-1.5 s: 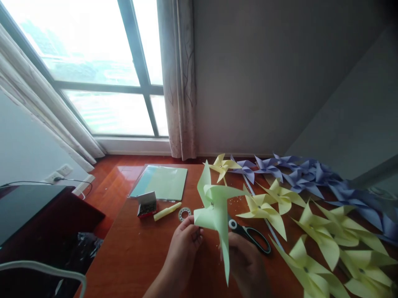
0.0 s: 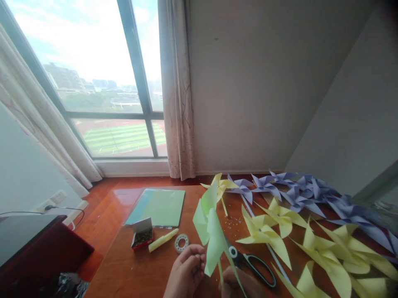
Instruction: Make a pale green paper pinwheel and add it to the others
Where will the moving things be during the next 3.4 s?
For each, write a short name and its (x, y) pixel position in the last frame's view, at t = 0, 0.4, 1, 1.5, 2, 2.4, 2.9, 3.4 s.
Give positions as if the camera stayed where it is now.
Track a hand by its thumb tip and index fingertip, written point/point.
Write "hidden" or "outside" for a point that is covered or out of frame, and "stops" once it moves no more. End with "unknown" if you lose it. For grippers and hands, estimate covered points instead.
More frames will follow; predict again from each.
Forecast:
pale green paper pinwheel: hidden hidden (209, 225) (211, 225) (208, 228) (198, 231) (201, 230) (199, 235)
left hand: (207, 258)/(202, 254) (207, 259)/(202, 254) (202, 246)/(202, 248) (208, 263)/(214, 272) (211, 259)/(210, 275) (190, 248)/(188, 240) (199, 258)/(198, 237) (203, 262)/(201, 251)

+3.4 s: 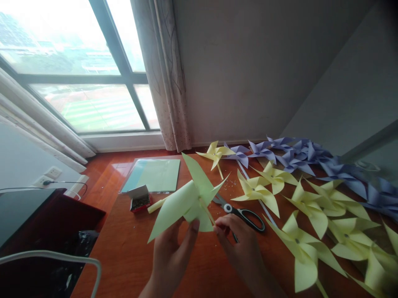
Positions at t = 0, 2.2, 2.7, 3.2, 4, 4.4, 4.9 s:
pale green paper pinwheel: (193, 198) hidden hidden (193, 211) (188, 209) (190, 208) (208, 204)
left hand: (198, 220)/(195, 211) (179, 204)/(182, 201) (184, 207)/(186, 204) (192, 211)/(193, 195) (198, 212)/(187, 201) (196, 208)/(185, 200) (203, 213)/(197, 205)

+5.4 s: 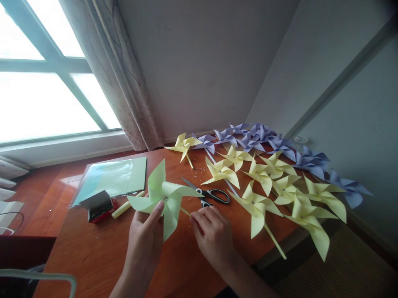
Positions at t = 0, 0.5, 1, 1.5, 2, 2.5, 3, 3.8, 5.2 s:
pale green paper pinwheel: (164, 199) (161, 201) (191, 178) (223, 134) (216, 141) stops
black and white scissors: (204, 195) (204, 195) (204, 195) (204, 195) (204, 195) (204, 195) (204, 195) (204, 195) (200, 203)
rolled yellow paper strip: (124, 208) (124, 208) (124, 208) (124, 208) (124, 208) (124, 208) (124, 208) (134, 203) (146, 206)
left hand: (164, 200)/(159, 194) (166, 200)/(159, 195) (169, 200)/(171, 196) (176, 203)/(177, 198) (177, 204)/(177, 199) (176, 205)/(177, 201) (174, 202)/(176, 201) (133, 206)/(136, 202) (151, 203)/(147, 198)
right hand: (194, 217)/(191, 221) (193, 220)/(190, 224) (216, 200)/(212, 200) (237, 151)/(237, 154) (229, 151)/(230, 155) (187, 186)/(186, 190) (175, 205)/(174, 208) (174, 206)/(172, 211) (202, 206)/(206, 204)

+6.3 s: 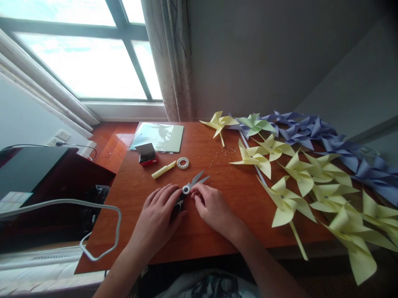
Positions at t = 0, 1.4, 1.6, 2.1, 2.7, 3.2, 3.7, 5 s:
black and white scissors: (183, 194) (155, 179) stops
rolled yellow paper strip: (164, 170) (164, 159) (188, 153) (198, 155) (207, 161) (212, 165) (210, 163) (207, 164)
left hand: (181, 209)/(183, 191) (163, 164)/(162, 163) (189, 161)/(186, 151) (203, 157)/(198, 154) (203, 160)/(202, 154) (211, 172)/(217, 162) (212, 171)/(215, 162) (212, 165)/(209, 165)
right hand: (198, 196)/(190, 195) (209, 167)/(204, 167) (212, 162)/(208, 161) (210, 164)/(209, 155) (213, 163)/(211, 158) (211, 167)/(211, 156) (211, 166)/(211, 159) (209, 167)/(212, 168)

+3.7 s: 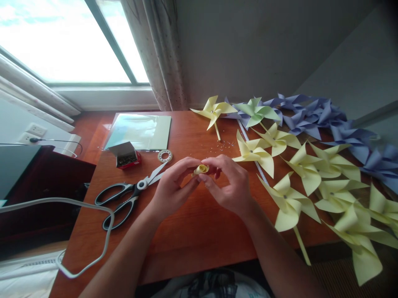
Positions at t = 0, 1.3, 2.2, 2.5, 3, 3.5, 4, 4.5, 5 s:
rolled yellow paper strip: (201, 170) (198, 171) (200, 170) (200, 168) (198, 171) (203, 166) (184, 162) (193, 160) (206, 166)
left hand: (204, 180)/(208, 169) (204, 175)/(201, 171) (200, 171)/(201, 172) (201, 172)/(208, 171) (201, 179)/(206, 172) (202, 172)/(210, 166) (186, 160)/(185, 155) (194, 170)/(194, 162) (203, 175)/(210, 166)
right hand: (203, 175)/(202, 167) (201, 175)/(205, 176) (208, 173)/(209, 176) (207, 171)/(210, 173) (211, 169)/(210, 172) (213, 165)/(210, 165) (195, 182)/(192, 169) (204, 174)/(204, 176) (207, 173)/(205, 165)

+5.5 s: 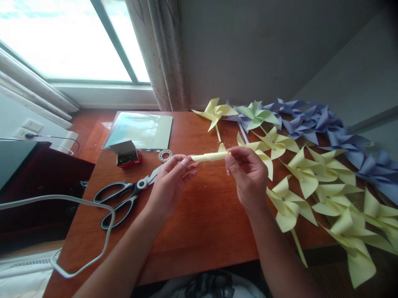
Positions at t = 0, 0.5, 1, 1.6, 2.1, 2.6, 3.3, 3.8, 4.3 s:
rolled yellow paper strip: (209, 156) (207, 157) (208, 158) (201, 172) (203, 168) (204, 170) (197, 168) stops
left hand: (190, 160)/(187, 161) (193, 167)/(194, 159) (192, 163)/(193, 158) (206, 178)/(209, 172) (199, 173)/(208, 166) (199, 174)/(210, 167) (202, 170)/(204, 167) (203, 170)/(201, 170) (204, 171)/(198, 173)
right hand: (226, 157)/(228, 153) (220, 163)/(222, 158) (219, 164)/(219, 160) (205, 176)/(207, 171) (212, 172)/(208, 174) (210, 173)/(204, 175) (205, 173)/(204, 162) (204, 173)/(206, 176) (206, 171)/(209, 174)

